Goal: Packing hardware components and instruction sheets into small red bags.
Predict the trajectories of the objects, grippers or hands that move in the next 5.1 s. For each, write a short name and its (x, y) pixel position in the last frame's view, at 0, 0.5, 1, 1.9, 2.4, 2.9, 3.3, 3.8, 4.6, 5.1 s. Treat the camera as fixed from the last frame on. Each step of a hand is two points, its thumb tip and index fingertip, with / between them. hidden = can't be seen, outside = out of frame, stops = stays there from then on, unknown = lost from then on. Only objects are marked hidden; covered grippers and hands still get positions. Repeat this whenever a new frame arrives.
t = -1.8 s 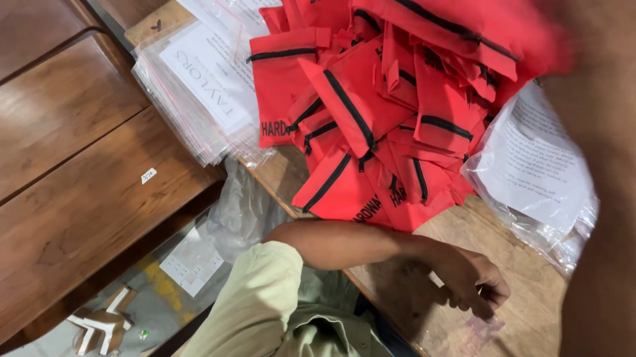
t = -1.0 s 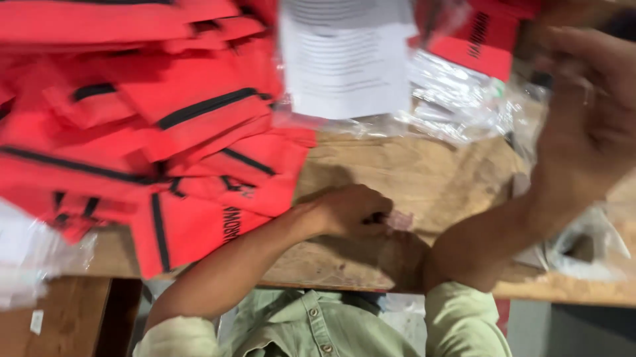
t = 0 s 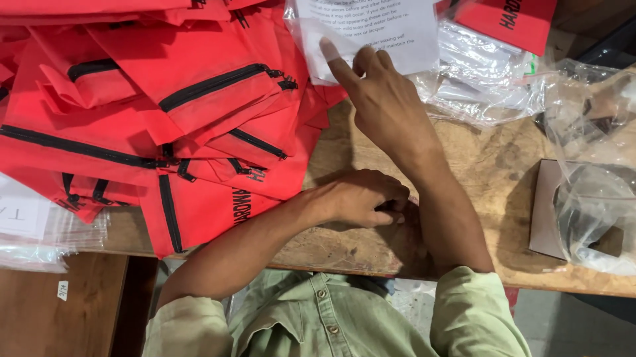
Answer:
white printed instruction sheet: (368, 32) (371, 29) (370, 31) (375, 32) (450, 116) outside (429, 123) (385, 192) (414, 181) (402, 186)
left hand: (396, 220)/(390, 207) (398, 222)/(390, 210) (399, 223)/(388, 211) (346, 137)/(351, 90) (358, 134)/(353, 92) (390, 131)/(389, 113) (398, 139)/(394, 112) (369, 166)/(389, 146) (390, 182)/(392, 155) (374, 173)/(374, 140)
right hand: (376, 94)/(332, 52) (338, 89)/(333, 79) (349, 68)/(348, 67) (357, 71)/(356, 66) (490, 140)/(494, 141) (543, 236)/(557, 218) (392, 179)/(390, 156) (461, 238)/(499, 213) (470, 235)/(466, 218) (433, 236)/(420, 205)

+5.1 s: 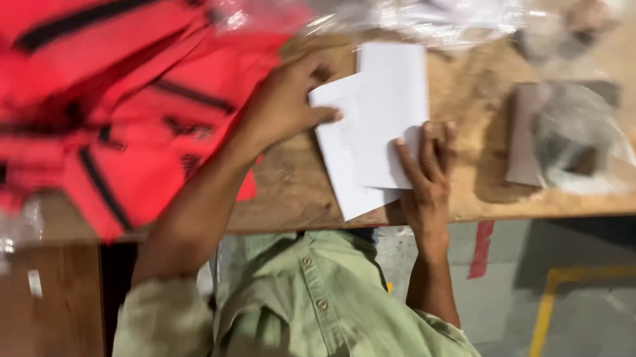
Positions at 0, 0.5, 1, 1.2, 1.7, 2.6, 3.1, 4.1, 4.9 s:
white printed instruction sheet: (373, 127) (357, 130) (354, 128) (354, 127) (355, 127) (355, 131) (354, 129) (353, 141) (364, 137)
left hand: (336, 113)/(330, 73) (315, 100)/(298, 72) (309, 91)/(302, 75) (312, 94)/(304, 75) (312, 98)/(308, 68) (297, 78)/(311, 82) (302, 89)/(309, 87) (369, 102)/(389, 58) (362, 96)/(390, 56)
right hand: (409, 175)/(392, 143) (394, 178)/(371, 149) (369, 214)/(356, 159) (369, 221)/(353, 161) (367, 222)/(348, 166) (439, 162)/(416, 113) (361, 125)/(375, 74) (380, 129)/(391, 96) (411, 100)/(418, 79)

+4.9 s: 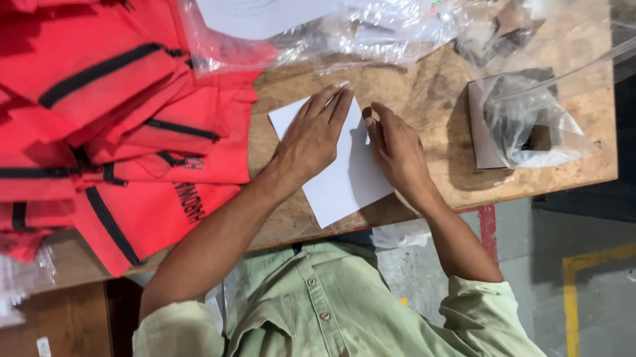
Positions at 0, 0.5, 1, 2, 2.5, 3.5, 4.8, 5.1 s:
white printed instruction sheet: (338, 159) (353, 157) (353, 135) (347, 110) (341, 103) (339, 103) (342, 105) (345, 106)
left hand: (330, 124)/(347, 88) (342, 129)/(368, 99) (344, 150)/(359, 131) (329, 143)/(306, 86) (325, 137)/(307, 81) (317, 119)/(302, 69) (305, 99)/(298, 66) (306, 98)/(298, 65)
right hand: (370, 121)/(374, 103) (372, 124)/(371, 129) (388, 137)/(397, 129) (356, 155)/(354, 111) (348, 141)/(339, 110) (341, 142)/(330, 118) (357, 145)/(340, 125) (357, 145)/(345, 122)

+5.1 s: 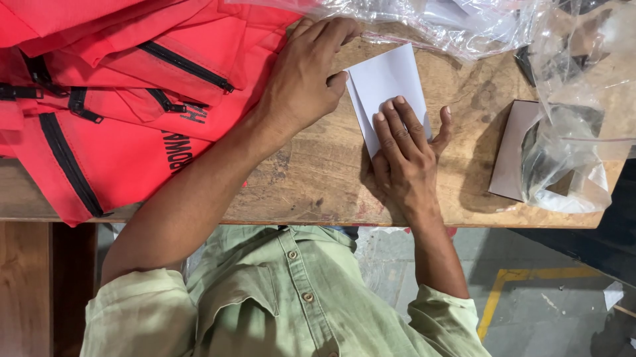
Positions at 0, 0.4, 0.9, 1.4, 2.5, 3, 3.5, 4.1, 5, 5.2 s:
white printed instruction sheet: (388, 97) (389, 97) (383, 95) (383, 94) (399, 109) (388, 109) (390, 111) (390, 111) (396, 106) (403, 106)
left hand: (345, 73)/(353, 33) (346, 75)/(356, 32) (343, 75)/(355, 32) (344, 74)/(355, 36) (373, 109)/(383, 97) (369, 112)/(379, 102) (370, 112)/(380, 105) (376, 113)/(385, 105) (376, 101)/(384, 93) (377, 95)/(392, 81)
right hand: (383, 144)/(379, 115) (367, 142)/(368, 117) (359, 137)/(358, 117) (360, 138)/(356, 118) (421, 163)/(424, 151) (418, 153)/(434, 133) (430, 150)/(431, 123) (433, 136)/(411, 92) (441, 129)/(454, 106) (417, 122)/(438, 107)

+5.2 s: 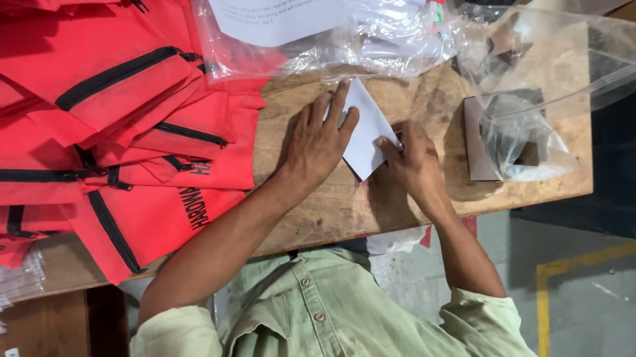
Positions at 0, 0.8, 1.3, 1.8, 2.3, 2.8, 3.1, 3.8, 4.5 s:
white printed instruction sheet: (364, 129) (365, 150) (370, 152) (401, 185) (387, 154) (438, 125) (403, 169) (401, 157) (401, 160)
red HARDWARE zipper pouch: hidden outside outside (371, 87) (371, 87) (348, 95) (328, 108) (340, 112) (340, 109)
left hand: (341, 125)/(349, 112) (346, 131)/(341, 130) (348, 135)/(347, 132) (375, 174)/(381, 171) (367, 147)/(365, 127) (339, 130)/(336, 125) (350, 142)/(342, 144) (355, 158)/(360, 147) (360, 159)/(359, 149)
right hand: (379, 138)/(393, 122) outside outside (421, 106)/(421, 100) (401, 158)/(436, 116) (442, 142)/(501, 142) (418, 178)/(475, 151) (413, 163)/(434, 139) (411, 169)/(418, 161)

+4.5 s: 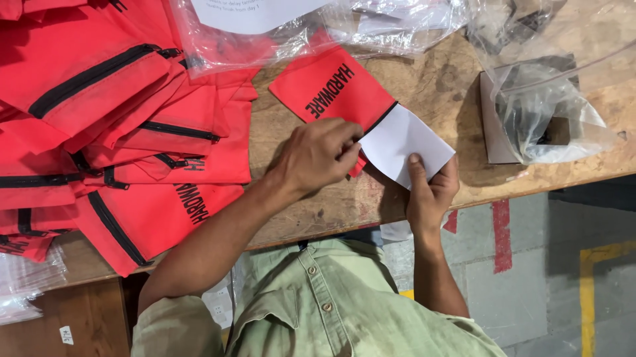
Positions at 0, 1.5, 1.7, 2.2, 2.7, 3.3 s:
white printed instruction sheet: (405, 147) (390, 168) (391, 167) (388, 172) (392, 164) (387, 164)
red HARDWARE zipper pouch: (333, 97) (316, 124) (321, 119) (322, 122) (337, 125) (335, 133)
left hand: (356, 149)/(355, 139) (349, 160)/(353, 143) (352, 160)/(355, 143) (358, 153)/(361, 134) (378, 160)/(381, 140) (375, 160)/(384, 137)
right hand: (416, 157)/(424, 148) (391, 181)/(412, 163) (389, 181)/(414, 156) (390, 174)/(396, 155) (384, 181)/(379, 147) (380, 180)/(379, 159)

